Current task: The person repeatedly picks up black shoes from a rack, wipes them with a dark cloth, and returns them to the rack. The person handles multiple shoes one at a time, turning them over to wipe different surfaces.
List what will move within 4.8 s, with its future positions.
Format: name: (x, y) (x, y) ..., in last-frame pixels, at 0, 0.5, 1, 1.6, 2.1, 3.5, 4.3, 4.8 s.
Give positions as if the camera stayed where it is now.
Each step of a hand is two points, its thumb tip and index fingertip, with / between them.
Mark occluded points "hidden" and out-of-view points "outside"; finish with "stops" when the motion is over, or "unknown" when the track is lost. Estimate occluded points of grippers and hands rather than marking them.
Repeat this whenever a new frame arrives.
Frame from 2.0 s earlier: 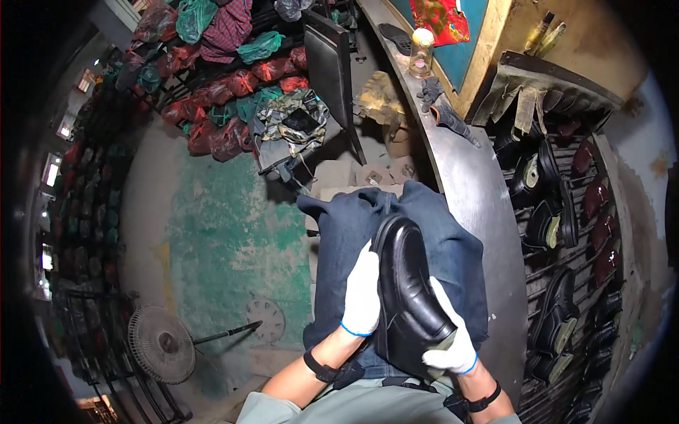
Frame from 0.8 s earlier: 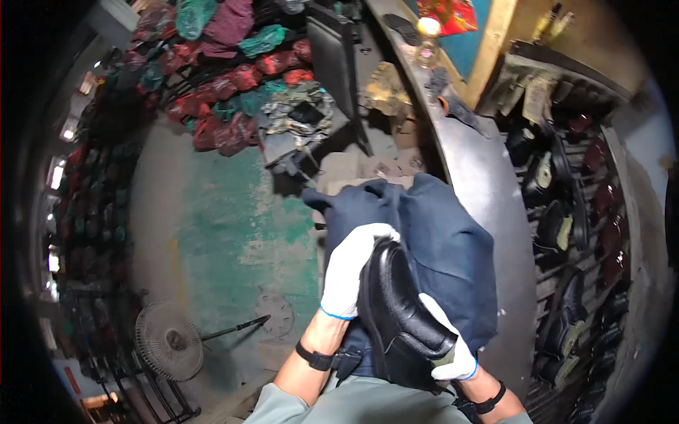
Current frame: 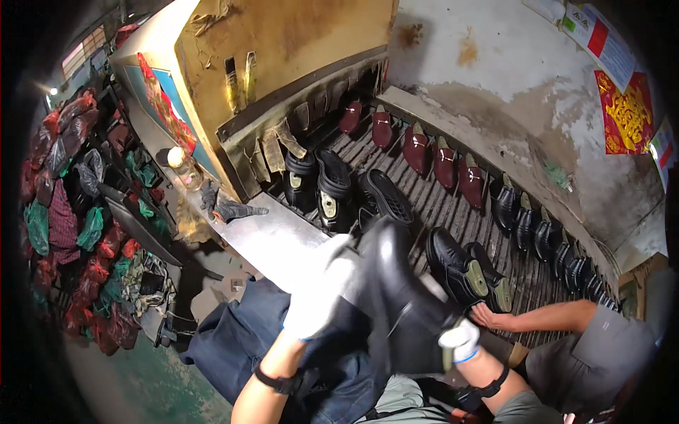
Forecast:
black leather shoe: (403, 299) (414, 233) (422, 242) stops
black leather shoe: (369, 218) (370, 211) (371, 205) (377, 253) (288, 334) (253, 370) (234, 354) (240, 368)
black rubber sole: (387, 197) (384, 208) (286, 370) (283, 382) (230, 360) (201, 333) (189, 336) (268, 374)
left hand: (347, 271)/(344, 249) (393, 265)/(392, 260) (275, 360)/(255, 341) (229, 353)/(240, 328) (177, 344)/(195, 308) (172, 369)/(202, 306) (222, 373)/(192, 310) (325, 413)/(333, 396)
right hand: (451, 327)/(420, 280) (416, 246)/(427, 223) (369, 232)/(388, 212) (407, 268)/(362, 251) (333, 398)/(304, 322) (325, 409)/(294, 350) (286, 394)/(252, 349) (236, 337)/(227, 324)

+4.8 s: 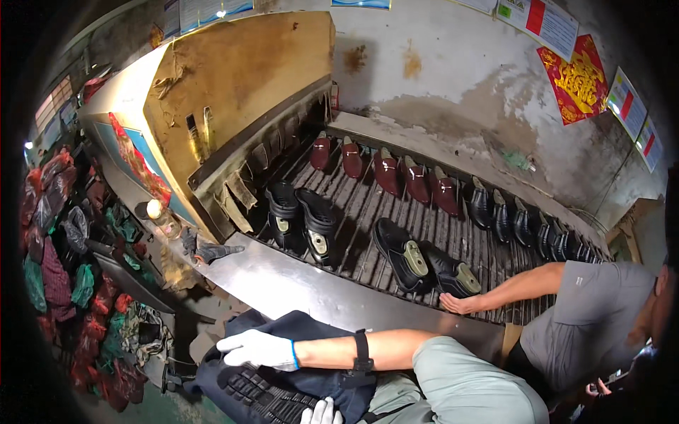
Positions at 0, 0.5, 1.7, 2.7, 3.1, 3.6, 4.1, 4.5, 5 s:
black leather shoe: (239, 388) (246, 400) (231, 366) (286, 399) (287, 390) (252, 410) (279, 406) (368, 305) (388, 240)
black rubber sole: (271, 397) (341, 423) (246, 378) (261, 396) (268, 403) (224, 391) outside (333, 317) hidden
black rubber sole: (316, 209) (316, 209) (316, 209) (316, 209) (316, 209) (316, 209) (316, 209) (316, 209) (346, 220)
left hand: outside/(337, 410) outside/(339, 413) (246, 389)/(226, 389) outside (250, 395)/(236, 380) (251, 410)/(227, 387) (201, 379)/(219, 363) (294, 299)/(295, 280) (347, 260)/(352, 241)
right hand: (233, 363)/(223, 354) outside (263, 380)/(250, 351) (312, 391)/(293, 394) (322, 391)/(289, 370) outside/(232, 384) outside/(281, 383) (410, 336)/(381, 286) (389, 257)/(403, 234)

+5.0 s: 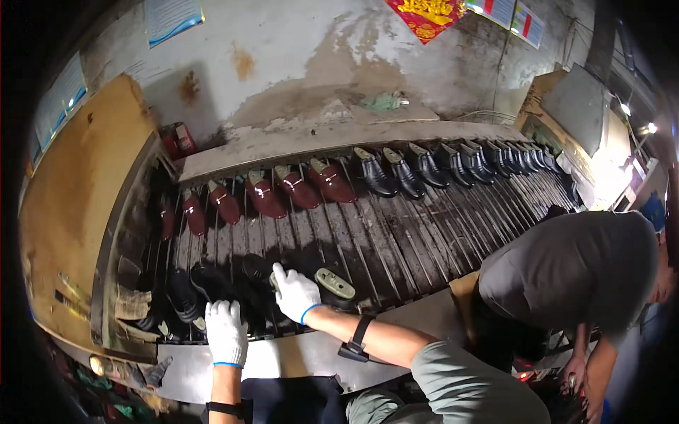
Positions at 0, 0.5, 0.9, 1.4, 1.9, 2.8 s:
black leather shoe upper on last: (233, 311) (233, 311) (237, 293) (251, 343) (237, 416) outside
black rubber sole: (217, 289) (246, 401) outside outside outside outside
left hand: (243, 324)/(235, 306) outside outside outside outside outside
right hand: (279, 295)/(279, 265) (249, 332)/(252, 304) (251, 310)/(252, 281) (281, 349)/(250, 345) outside/(252, 407) outside/(240, 422)

